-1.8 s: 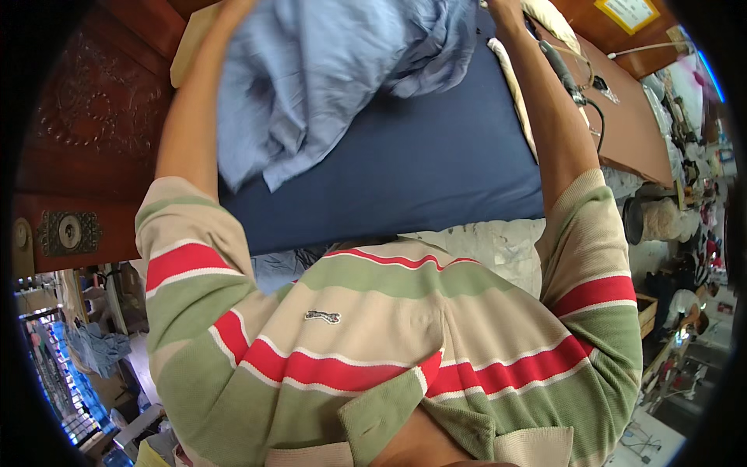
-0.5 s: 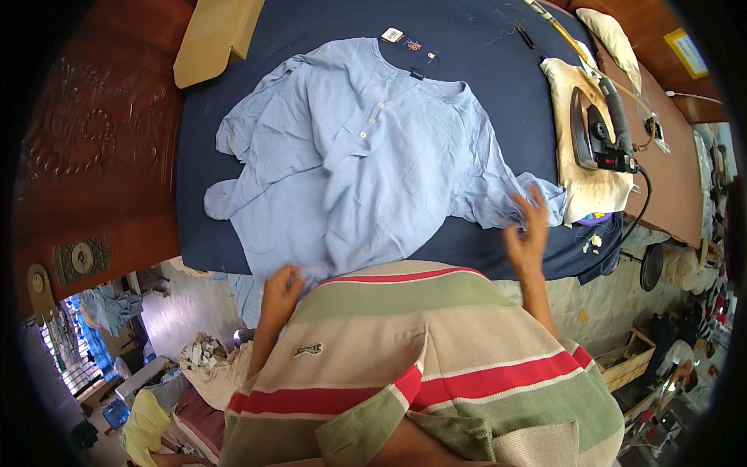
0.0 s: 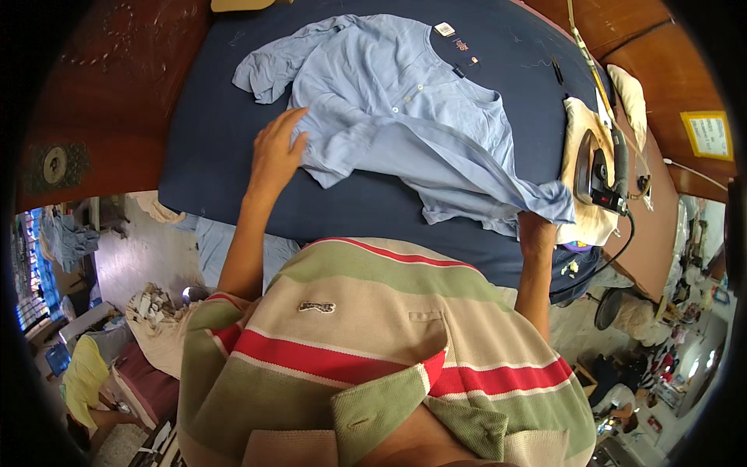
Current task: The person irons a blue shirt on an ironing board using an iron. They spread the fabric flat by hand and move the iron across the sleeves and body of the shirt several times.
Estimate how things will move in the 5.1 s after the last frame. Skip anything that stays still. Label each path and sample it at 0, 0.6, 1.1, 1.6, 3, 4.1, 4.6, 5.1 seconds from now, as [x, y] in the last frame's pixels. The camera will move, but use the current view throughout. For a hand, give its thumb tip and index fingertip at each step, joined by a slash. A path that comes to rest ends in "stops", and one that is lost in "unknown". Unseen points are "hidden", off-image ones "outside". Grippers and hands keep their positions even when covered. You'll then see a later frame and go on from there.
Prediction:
light blue buttoned shirt: [397, 128] [403, 111] [491, 66] [108, 47] [388, 158] [398, 138] stops
left hand: [303, 132]/[304, 107] [312, 41]/[302, 25] unknown
right hand: [539, 196]/[541, 189] [336, 179]/[334, 160] unknown

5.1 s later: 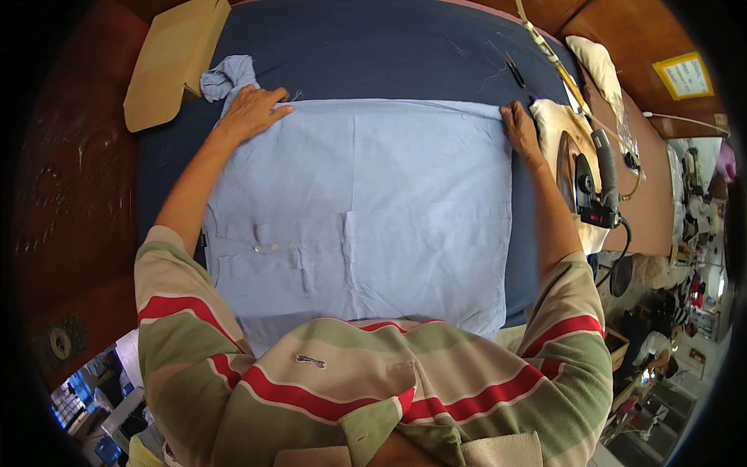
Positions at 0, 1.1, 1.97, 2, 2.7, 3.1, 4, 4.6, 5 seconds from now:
light blue buttoned shirt: [356, 210] [362, 215] [349, 212] [347, 214] [355, 211] [337, 231] [319, 249] [302, 253] [307, 249]
steam iron with grey handle: [586, 181] [586, 181] [586, 181] [586, 181] [586, 181] [577, 175] [293, 187] [204, 189] [211, 199]
left hand: [291, 105]/[281, 100] [248, 221]/[240, 214] [236, 142]/[219, 120] [230, 140]/[213, 121] [314, 136]/[312, 104] [267, 220]/[246, 197] [201, 185]/[197, 181] stops
right hand: [500, 110]/[504, 110] [512, 218]/[520, 225] [487, 126]/[495, 113] [482, 132]/[489, 116] [473, 146]/[485, 113] [585, 145]/[607, 128] [311, 157]/[293, 123] [181, 161]/[208, 130] [190, 173]/[212, 143]

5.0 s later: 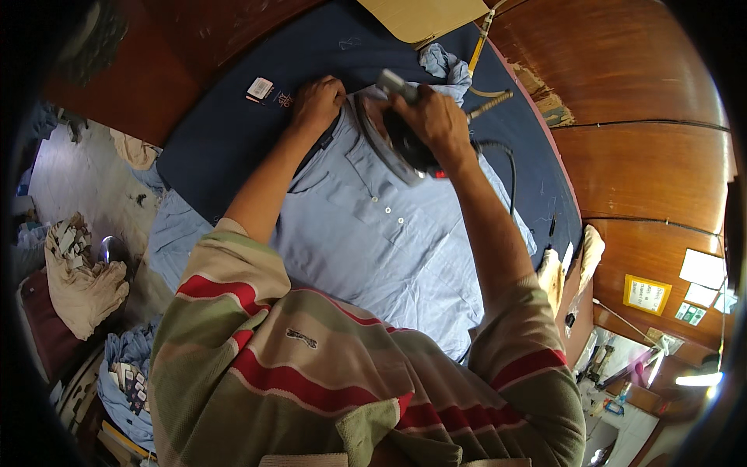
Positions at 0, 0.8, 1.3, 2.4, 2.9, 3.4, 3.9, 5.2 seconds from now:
steam iron with grey handle: [399, 134] [475, 194] [501, 196] [532, 263] [528, 239] [521, 221] [534, 264] [508, 243]
left hand: [340, 94]/[339, 92] [390, 107]/[398, 87] [442, 118]/[448, 116] [440, 154]/[454, 136] unknown
right hand: [394, 95]/[418, 98] [476, 166]/[488, 167] [503, 166]/[510, 174] [544, 244]/[548, 249] [531, 222]/[537, 221] [520, 194]/[528, 191] [537, 245]/[543, 240] [504, 225]/[515, 213]

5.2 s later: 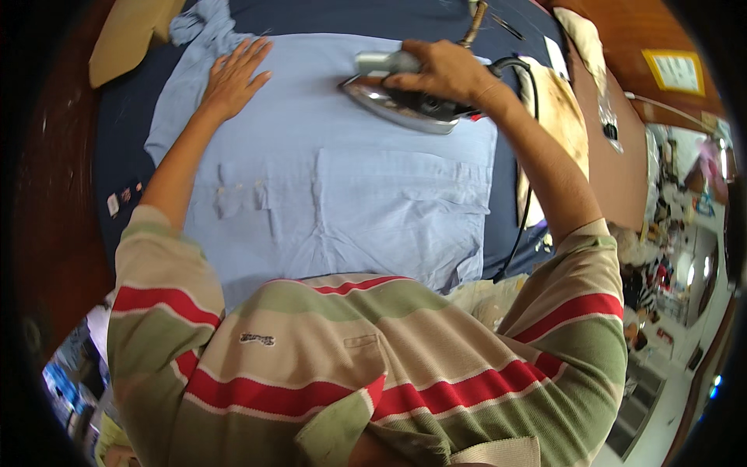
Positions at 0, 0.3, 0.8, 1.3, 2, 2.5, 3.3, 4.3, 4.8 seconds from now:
light blue buttoned shirt: [324, 169] [324, 169] [324, 169] [324, 169] [323, 174] [319, 176] [314, 177] [305, 177] [299, 184]
steam iron with grey handle: [405, 98] [341, 139] [262, 104] [176, 111] [190, 137] [180, 143] [211, 109] [186, 135] [191, 142]
left hand: [263, 74]/[269, 44] [265, 72]/[276, 43] [138, 189]/[125, 175] [157, 222]/[142, 213] [174, 246]/[171, 250] [174, 245]/[171, 250] [175, 247]/[173, 251] [174, 243]/[170, 249] [165, 243]/[163, 245]
right hand: [391, 78]/[410, 51] [326, 139]/[343, 106] [224, 94]/[256, 60] [133, 117]/[148, 79] [159, 144]/[166, 107] [165, 149]/[159, 116] [168, 103]/[183, 69] [166, 133]/[152, 118] [178, 131]/[166, 116]

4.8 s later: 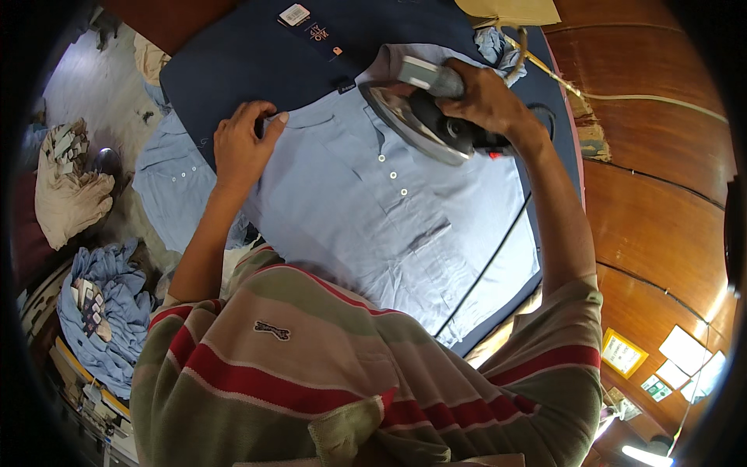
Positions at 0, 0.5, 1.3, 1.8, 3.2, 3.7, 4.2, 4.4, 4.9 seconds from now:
steam iron with grey handle: [428, 117] [416, 162] [424, 121] [452, 102] [455, 154] [427, 144] [454, 173] [456, 178] [445, 180]
left hand: [282, 111]/[272, 106] [392, 50]/[382, 41] [395, 48]/[388, 42] [386, 45]/[385, 36] [383, 164]/[386, 141] [299, 142]/[303, 128] [380, 113]/[388, 86] [365, 105]/[375, 76] [351, 93]/[363, 76]
right hand: [442, 104]/[442, 77] [425, 136]/[447, 123] [440, 90]/[462, 87] [455, 71]/[470, 59] [460, 130]/[471, 107] [435, 123]/[432, 93] [467, 166]/[468, 139] [466, 166]/[467, 139] [447, 176]/[438, 147]

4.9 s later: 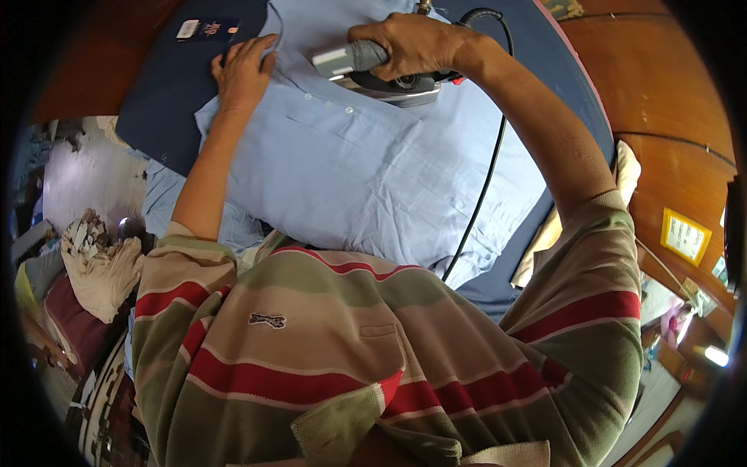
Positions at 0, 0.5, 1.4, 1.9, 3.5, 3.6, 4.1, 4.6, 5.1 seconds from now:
light blue buttoned shirt: [385, 146] [385, 146] [385, 146] [372, 154] [399, 151] [391, 151] [410, 146] [389, 146] [424, 127]
steam iron with grey handle: [379, 77] [534, 198] [461, 119] [225, 101] [582, 239] [582, 232] [600, 241] [596, 225] [596, 225]
left hand: [272, 55]/[274, 36] [287, 56]/[290, 29] [233, 92]/[222, 67] [225, 106]/[213, 107] [482, 249]/[491, 240] [485, 239]/[486, 237] [467, 155]/[478, 138] outside [339, 70]/[351, 46]
right hand: [377, 71]/[357, 51] [525, 180]/[529, 158] [466, 76]/[472, 60] [285, 50]/[321, 20] [591, 202]/[595, 201] [592, 195]/[595, 194] [590, 178]/[602, 171] [561, 125]/[560, 124] [478, 239]/[486, 218]

